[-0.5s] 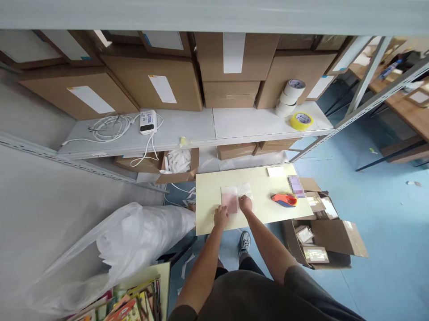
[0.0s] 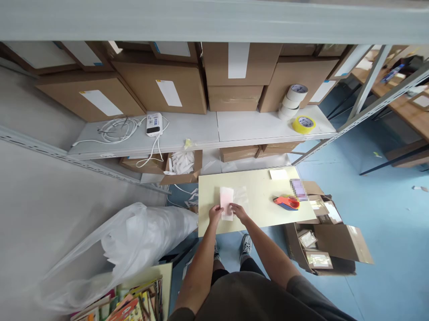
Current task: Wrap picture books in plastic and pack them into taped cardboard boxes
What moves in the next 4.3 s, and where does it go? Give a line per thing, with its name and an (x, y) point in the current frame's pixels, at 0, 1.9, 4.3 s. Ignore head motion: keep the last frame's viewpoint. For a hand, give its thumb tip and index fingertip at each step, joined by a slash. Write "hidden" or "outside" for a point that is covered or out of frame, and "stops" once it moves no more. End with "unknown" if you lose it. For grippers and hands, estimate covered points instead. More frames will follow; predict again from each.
pink picture book in plastic wrap: (227, 203) (206, 189) (207, 185)
left hand: (224, 208)/(224, 206) (193, 200)/(195, 196) outside
right hand: (231, 205)/(229, 204) (216, 193)/(211, 190) unknown

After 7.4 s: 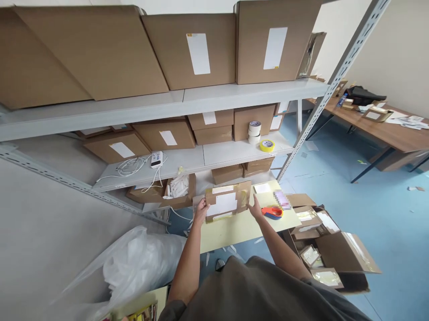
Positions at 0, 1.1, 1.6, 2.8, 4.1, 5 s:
small cardboard box with white label: (227, 201) (230, 201) (229, 201) (230, 204) (233, 208) (230, 208)
left hand: (213, 204)/(210, 199) (221, 209)/(216, 199) (220, 209)/(216, 200) (224, 204)/(217, 189) (222, 206)/(220, 203) (224, 203)/(217, 200)
right hand: (246, 205)/(249, 195) (241, 196)/(242, 193) (242, 203)/(241, 198) (242, 206)/(250, 194) (245, 210)/(246, 204) (242, 209)/(244, 203)

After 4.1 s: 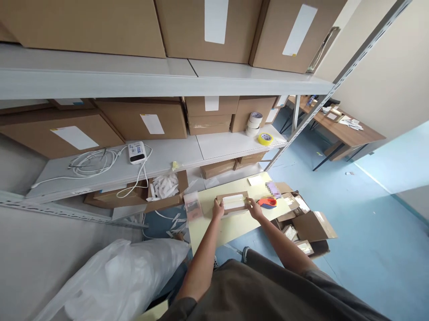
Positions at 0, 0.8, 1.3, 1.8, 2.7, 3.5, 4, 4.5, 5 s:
small cardboard box with white label: (233, 203) (229, 204) (233, 206) (237, 206) (238, 208) stops
orange and blue tape dispenser: (267, 202) (267, 202) (267, 202) (265, 201) (246, 201) (245, 202) (240, 201) stops
left hand: (222, 202)/(217, 199) (222, 199)/(213, 197) (222, 200)/(216, 198) (225, 202)/(217, 199) (231, 201)/(220, 199) (228, 199)/(229, 202) (222, 203)/(221, 208) (226, 208)/(220, 205) (230, 215)/(228, 205)
right hand: (247, 204)/(246, 198) (242, 203)/(242, 197) (264, 194)/(262, 183) (265, 209)/(264, 204) (248, 207)/(245, 202) (247, 207)/(244, 202) (242, 207)/(241, 203) stops

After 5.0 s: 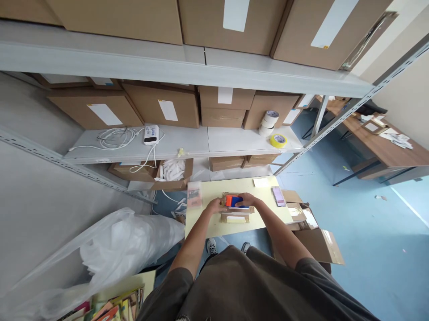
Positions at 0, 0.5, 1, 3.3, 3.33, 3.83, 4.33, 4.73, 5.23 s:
small cardboard box with white label: (235, 209) (238, 209) hidden (239, 193) stops
orange and blue tape dispenser: (235, 202) (240, 201) (265, 203) (272, 207) stops
right hand: (235, 206)/(236, 201) (240, 205)/(244, 201) (263, 206)/(267, 204) (251, 198)/(254, 192) (250, 199)/(254, 193) (254, 196)/(255, 189) (256, 208)/(255, 193) (253, 193)/(249, 188) (245, 200)/(243, 190)

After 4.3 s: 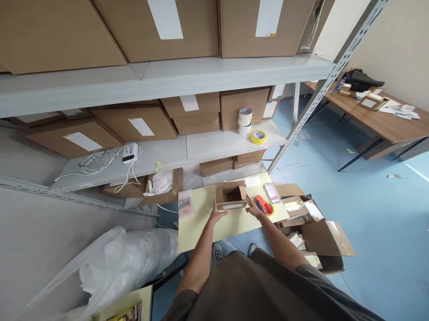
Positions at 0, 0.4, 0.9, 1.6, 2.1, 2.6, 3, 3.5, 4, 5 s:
pink picture book in plastic wrap: (185, 203) (185, 203) (185, 203) (185, 203) (185, 203) (185, 203) (185, 203) (185, 207) (188, 205) (250, 185)
left hand: (229, 211)/(216, 197) (231, 202)/(229, 196) (226, 205)/(222, 195) (225, 206)/(222, 197) (226, 207)/(221, 197) (225, 211)/(218, 195) (197, 206)/(195, 198) (183, 212)/(182, 209) (182, 210)/(183, 206) (248, 186)/(244, 181)
right hand: (246, 210)/(246, 194) (240, 196)/(237, 190) (235, 204)/(232, 193) (238, 208)/(239, 184) (238, 208)/(238, 191) (236, 201)/(240, 187) (205, 202)/(205, 191) (190, 216)/(189, 209) (190, 204)/(195, 198) (261, 189)/(258, 182)

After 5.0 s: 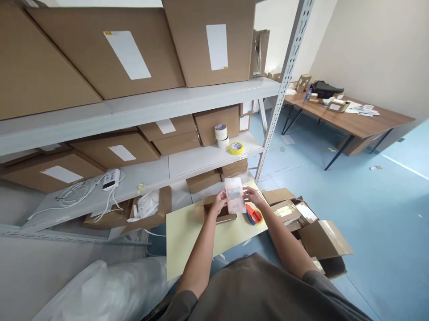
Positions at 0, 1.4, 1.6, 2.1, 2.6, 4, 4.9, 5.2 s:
pink picture book in plastic wrap: (235, 195) (221, 209) (221, 209) (221, 209) hidden hidden hidden hidden
orange and blue tape dispenser: (254, 215) (254, 215) (254, 215) (254, 215) (254, 215) (252, 210) (219, 209) (219, 209)
left hand: (231, 196)/(228, 191) (219, 220)/(211, 211) (217, 224)/(212, 216) (211, 216)/(204, 205) (210, 208)/(209, 205) (209, 209)/(206, 208) (207, 208)/(206, 206) (210, 205)/(213, 204)
right hand: (244, 197)/(241, 190) (242, 201)/(245, 195) (235, 210)/(237, 201) (233, 211)/(232, 204) (234, 211)/(240, 203) (251, 218)/(251, 213) (220, 213)/(223, 211) (220, 213)/(225, 211)

